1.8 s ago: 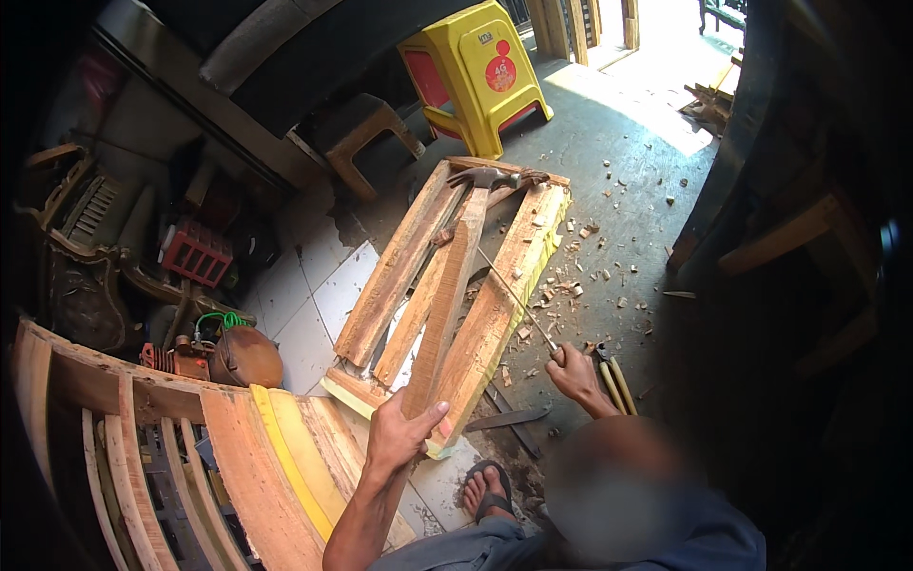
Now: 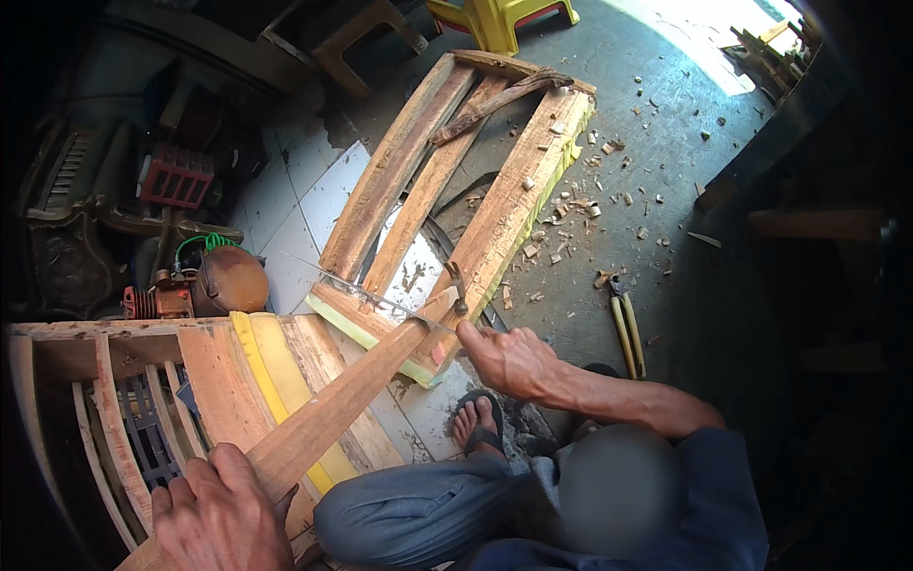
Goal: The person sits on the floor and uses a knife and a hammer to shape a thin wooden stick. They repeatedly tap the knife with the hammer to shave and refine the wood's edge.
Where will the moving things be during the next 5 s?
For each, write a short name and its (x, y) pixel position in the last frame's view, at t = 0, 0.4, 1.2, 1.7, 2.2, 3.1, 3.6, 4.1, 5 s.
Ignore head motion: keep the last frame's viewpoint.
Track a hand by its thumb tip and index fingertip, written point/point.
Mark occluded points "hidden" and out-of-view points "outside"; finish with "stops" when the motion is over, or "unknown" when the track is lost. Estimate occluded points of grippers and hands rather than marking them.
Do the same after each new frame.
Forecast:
long wooden stick: (321, 421) (325, 410) (325, 398) (328, 403) (329, 403) (370, 421) (380, 413) (391, 429) (404, 416)
machete with wooden handle: (407, 314) (374, 336) (413, 285) (428, 287) (441, 289) (409, 316) (404, 321) (433, 319) (464, 294)
metal claw hammer head: (458, 290) (452, 285) (458, 280) (458, 282) (462, 284) (503, 296) (515, 284) (516, 293) (522, 284)
left hand: (247, 482)/(222, 486) (235, 473)/(216, 474) (235, 466)/(206, 452) (229, 463)/(206, 453) (223, 456)/(212, 451) (263, 444)/(249, 477) (263, 456)/(252, 490) (275, 476)/(255, 501) (278, 491)/(259, 504)
right hand: (476, 370)/(473, 353) (471, 370)/(466, 351) (472, 345)/(470, 332) (478, 342)/(475, 325) (494, 341)/(491, 324) (499, 366)/(502, 351) (495, 378)/(499, 361) (503, 361)/(502, 346) (512, 348)/(512, 336)

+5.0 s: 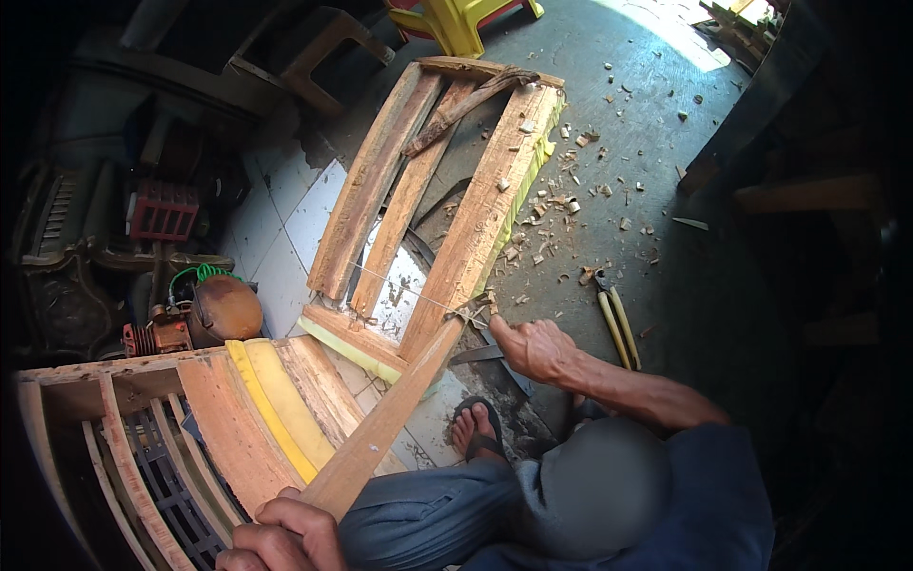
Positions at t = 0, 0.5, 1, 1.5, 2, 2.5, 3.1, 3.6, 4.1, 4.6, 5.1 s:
long wooden stick: (371, 443) (357, 452) (360, 453) (286, 405) (378, 378) (379, 369) (364, 344) (401, 388) (413, 416) (345, 404) (366, 409)
machete with wooden handle: (442, 307) (424, 307) (437, 312) (644, 232) (656, 250) stops
metal claw hammer head: (478, 304) (472, 300) (475, 309) (438, 296) (537, 236) (555, 223) (547, 212) (548, 256) (536, 282) (494, 293) (494, 293)
yellow-handled pincers: (615, 320) (615, 320) (615, 320) (615, 320) (615, 320) (615, 320) (612, 316) (611, 314) (531, 338) (524, 328) (558, 308)
left hand: (259, 517)/(248, 527) (258, 504)/(244, 527) (260, 519)/(250, 529) (210, 472)/(193, 445) (279, 494)/(233, 469) (287, 472)/(244, 449) (272, 451)/(223, 425) (323, 468)/(306, 479) (343, 486)/(333, 517) (307, 454)/(266, 430) (287, 455)/(255, 439)
right hand: (500, 354)/(499, 342) (492, 354)/(490, 341) (501, 347)/(506, 336) (632, 273)/(649, 252) (540, 253)/(550, 239) (559, 254)/(557, 243) (554, 226)/(561, 205) (612, 347)/(627, 336) (556, 358)/(564, 343) (542, 361)/(548, 341) (564, 341)/(574, 329)

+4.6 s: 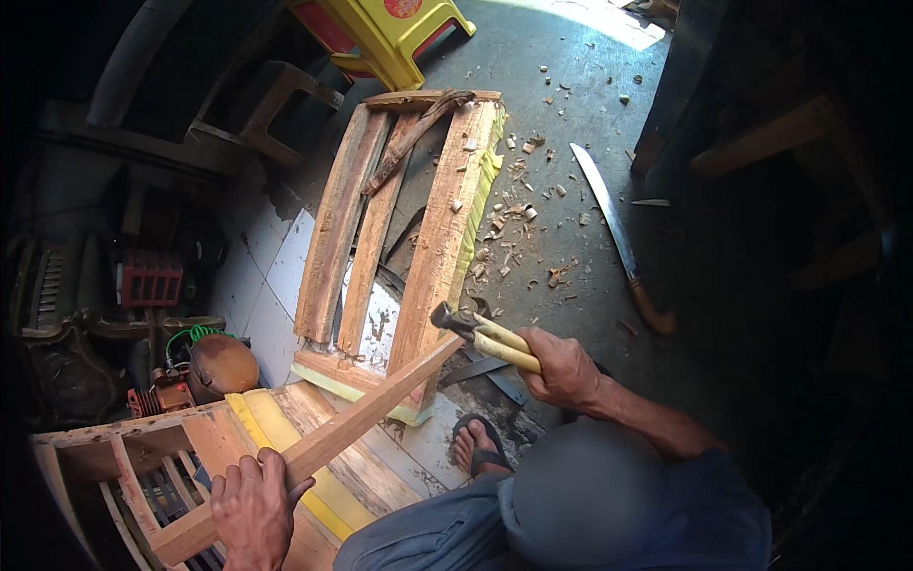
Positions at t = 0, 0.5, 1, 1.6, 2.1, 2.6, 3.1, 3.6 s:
long wooden stick: (335, 435) (353, 436) (311, 424) (294, 442) (328, 450) (330, 446) (336, 443) (338, 440)
machete with wooden handle: (619, 240) (619, 240) (616, 234) (437, 289) (356, 362) (368, 338) (380, 327) (383, 314)
yellow-handled pincers: (492, 340) (531, 316) (572, 307) stops
left hand: (306, 485)/(266, 466) (286, 487)/(254, 474) (283, 512)/(247, 502) (277, 484)/(239, 474) (303, 510)/(263, 507) (305, 510)/(261, 502) (314, 518)/(271, 506) (317, 520)/(274, 516)
right hand: (521, 370)/(523, 349) (547, 347)/(554, 334) (616, 292)/(637, 266) (501, 334)/(500, 318) (448, 384)/(442, 371) (458, 363)/(454, 354) (466, 350)/(466, 341) (461, 349)/(458, 339)

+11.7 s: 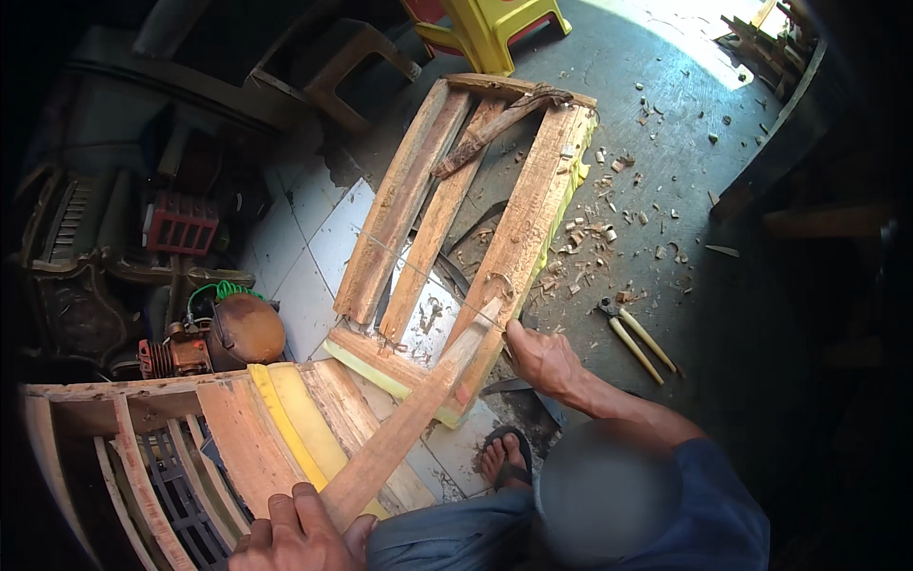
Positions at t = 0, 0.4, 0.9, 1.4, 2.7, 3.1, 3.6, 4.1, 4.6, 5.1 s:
machete with wooden handle: (456, 300) (453, 303) (486, 282) (399, 334) (396, 343) (429, 311) (429, 315) (495, 283) (450, 301) (466, 301)
right hand: (516, 345)/(519, 335) (520, 345)/(522, 337) (528, 330)/(534, 322) (478, 382)/(482, 366) (497, 365)/(500, 355) (503, 357)/(506, 348) (504, 359)/(506, 348) (533, 325)/(538, 317) (524, 342)/(524, 332) (523, 339)/(524, 330)

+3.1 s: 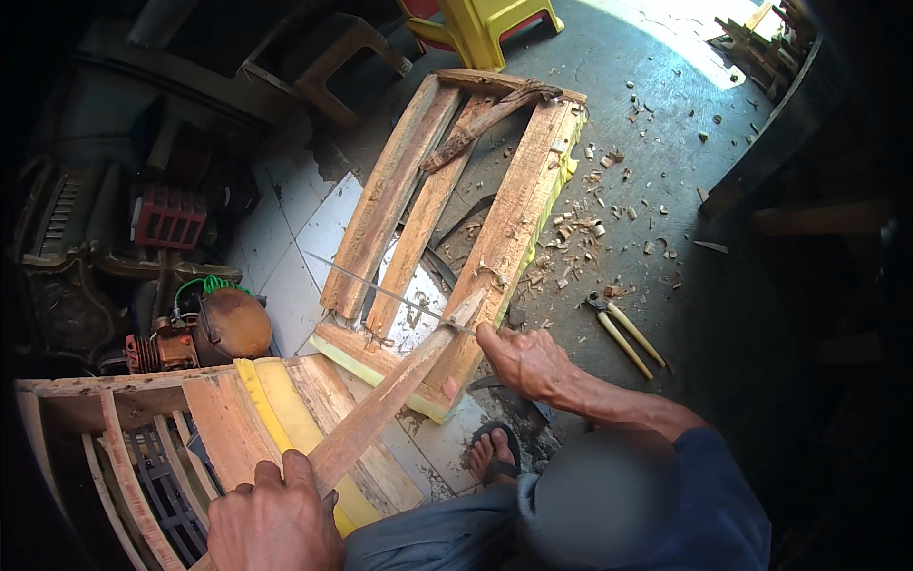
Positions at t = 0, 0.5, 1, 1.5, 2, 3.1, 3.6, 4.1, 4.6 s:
long wooden stick: (364, 425) (367, 426) (376, 430) (379, 419) (380, 420) (373, 420) (313, 402) (300, 422) (312, 429)
machete with wooden handle: (421, 308) (421, 312) (487, 282) (441, 299) (458, 300) (477, 275) (468, 283) (474, 286) (449, 278)
left hand: (324, 494)/(294, 488) (323, 491)/(299, 490) (330, 495)/(308, 494) (325, 494)/(305, 492) (330, 497)/(310, 495) (314, 495)/(301, 489) (280, 418)/(257, 409) (164, 569)/(149, 539) (134, 555)/(151, 521)
right hand: (494, 355)/(497, 345) (495, 357)/(497, 346) (524, 324)/(529, 316) (515, 341)/(516, 331) (514, 338)/(516, 329) (522, 322)/(525, 316) (512, 331)/(523, 326) (511, 346)/(519, 339) (503, 340)/(511, 329)

